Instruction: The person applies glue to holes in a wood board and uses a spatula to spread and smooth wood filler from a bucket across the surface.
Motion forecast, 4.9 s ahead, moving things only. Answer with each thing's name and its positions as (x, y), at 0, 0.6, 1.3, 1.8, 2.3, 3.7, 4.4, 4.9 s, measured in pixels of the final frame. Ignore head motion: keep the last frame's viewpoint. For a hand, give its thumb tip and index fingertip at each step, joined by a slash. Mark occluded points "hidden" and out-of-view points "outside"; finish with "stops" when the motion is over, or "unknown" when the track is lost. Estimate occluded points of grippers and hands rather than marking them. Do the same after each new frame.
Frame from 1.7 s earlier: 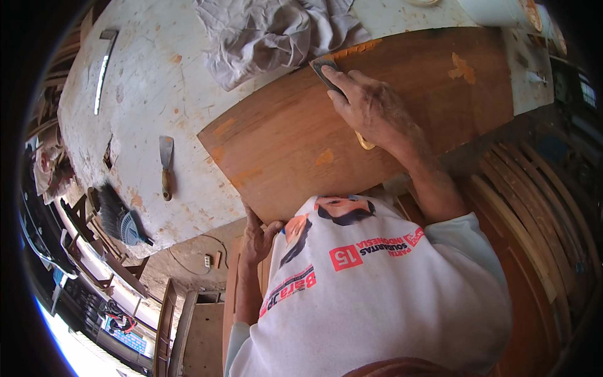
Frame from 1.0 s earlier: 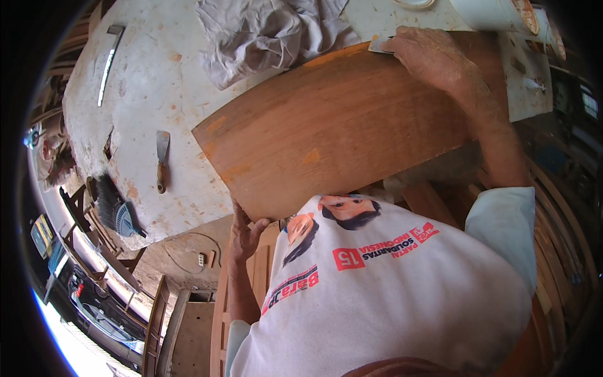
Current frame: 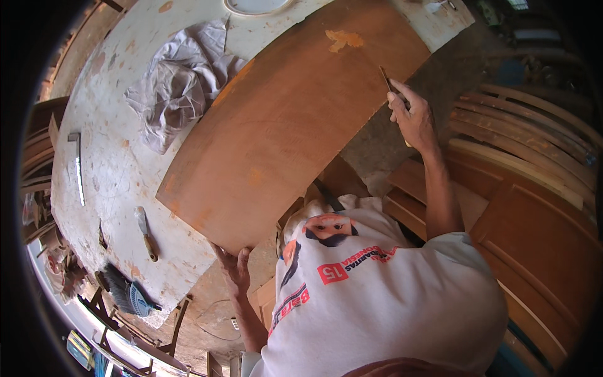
putty knife with yellow handle: (396, 106) (437, 85) (447, 96) (448, 88) (433, 86) (431, 59) (421, 48) (417, 45)
left hand: (245, 249)/(209, 233) (335, 196)/(305, 184) (309, 151)/(316, 147) (348, 158)/(342, 160) (311, 160)/(313, 124) (317, 176)/(313, 146) (321, 181)/(312, 147) (319, 175)/(311, 141)
right hand: (389, 92)/(388, 81) (437, 73)/(433, 65) (445, 87)/(440, 79) (445, 82)/(440, 73) (432, 85)/(425, 75) (425, 57)/(421, 46) (416, 48)/(408, 37) (414, 47)/(407, 38)

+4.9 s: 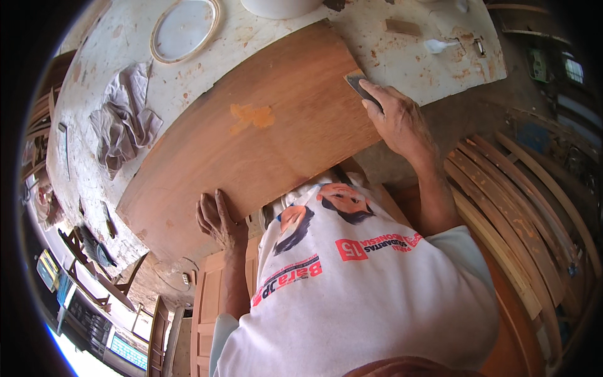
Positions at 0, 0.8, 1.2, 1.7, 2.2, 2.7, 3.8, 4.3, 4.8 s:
putty knife with yellow handle: (376, 103) (341, 123) (318, 134) (226, 162) (212, 156) (204, 147) (204, 129) (206, 149) (203, 166)
left hand: (231, 212)/(218, 190) (232, 207)/(221, 187) (234, 204)/(221, 185) (241, 213)/(210, 195) (229, 217)/(194, 207) (227, 217)/(196, 206) (219, 218)/(195, 206) stops
right hand: (368, 106)/(367, 88) (335, 129)/(328, 107) (313, 140)/(303, 118) (228, 169)/(215, 162) (213, 156)/(208, 156) (212, 152)/(198, 152) (207, 135)/(196, 131) (193, 152)/(197, 142) (192, 171)/(200, 162)

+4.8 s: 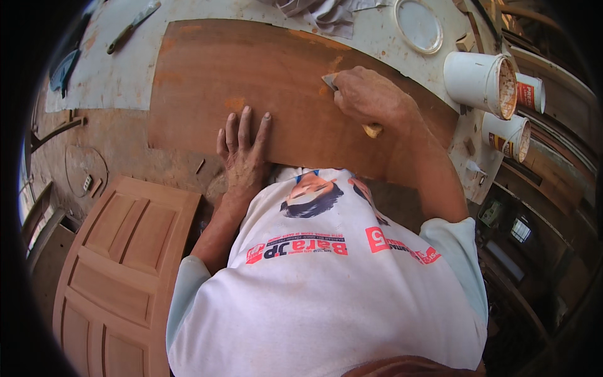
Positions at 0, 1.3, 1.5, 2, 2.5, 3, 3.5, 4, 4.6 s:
putty knife with yellow handle: (351, 103) (500, 122) (513, 125) (504, 120) (498, 121) (505, 116) (495, 78) hidden hidden
left hand: (261, 150)/(268, 117) (248, 144)/(251, 113) (249, 145)/(250, 109) (246, 149)/(252, 109) (255, 149)/(253, 116) (257, 141)/(252, 114) (261, 137)/(256, 113) stops
right hand: (341, 95)/(343, 96) (501, 128)/(504, 117) (514, 124)/(509, 125) (504, 120)/(497, 125) (501, 120)/(491, 123) (508, 113)/(503, 118) (489, 80)/(485, 74) (480, 82)/(478, 63) (478, 87)/(475, 75)

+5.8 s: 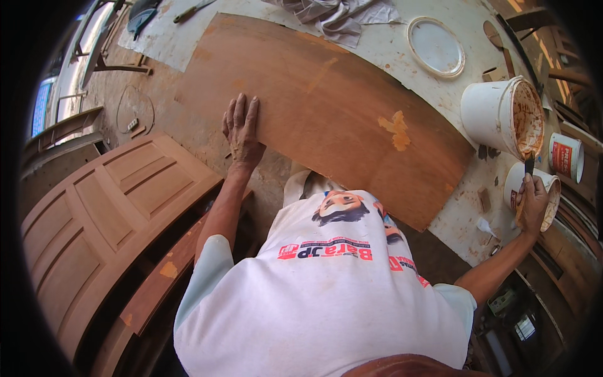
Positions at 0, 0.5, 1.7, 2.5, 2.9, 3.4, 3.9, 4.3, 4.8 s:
putty knife with yellow handle: (526, 184) (388, 106) (334, 57) (310, 47) (310, 41) (286, 57) (288, 75) (291, 49) (273, 42)
left hand: (260, 126)/(256, 99) (267, 138)/(264, 101) (272, 146)/(273, 108) unknown
right hand: (528, 175)/(523, 183) (388, 97)/(382, 86) (333, 61)/(319, 53) (306, 52)/(295, 43) (309, 47)/(297, 37) (290, 65)/(276, 57) (287, 76)/(273, 65) (290, 61)/(283, 51) (267, 50)/(266, 37)

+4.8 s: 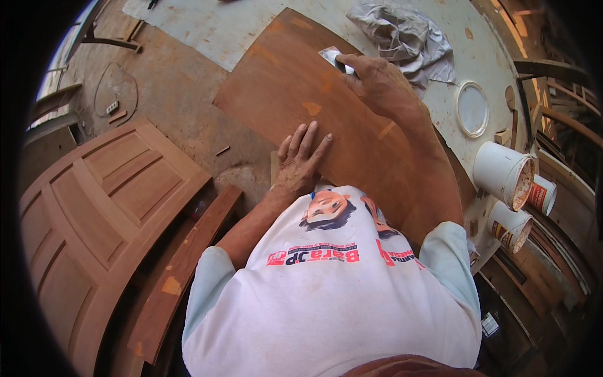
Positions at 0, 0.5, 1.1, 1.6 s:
putty knife with yellow handle: (352, 73) (300, 126) (404, 193) (424, 252)
left hand: (316, 167)/(330, 139) (309, 165)/(318, 143) (311, 164)/(338, 141) (323, 146)/(354, 136)
right hand: (344, 79)/(343, 62) (295, 136)/(293, 110) (399, 191)/(413, 180) (431, 248)/(433, 246)

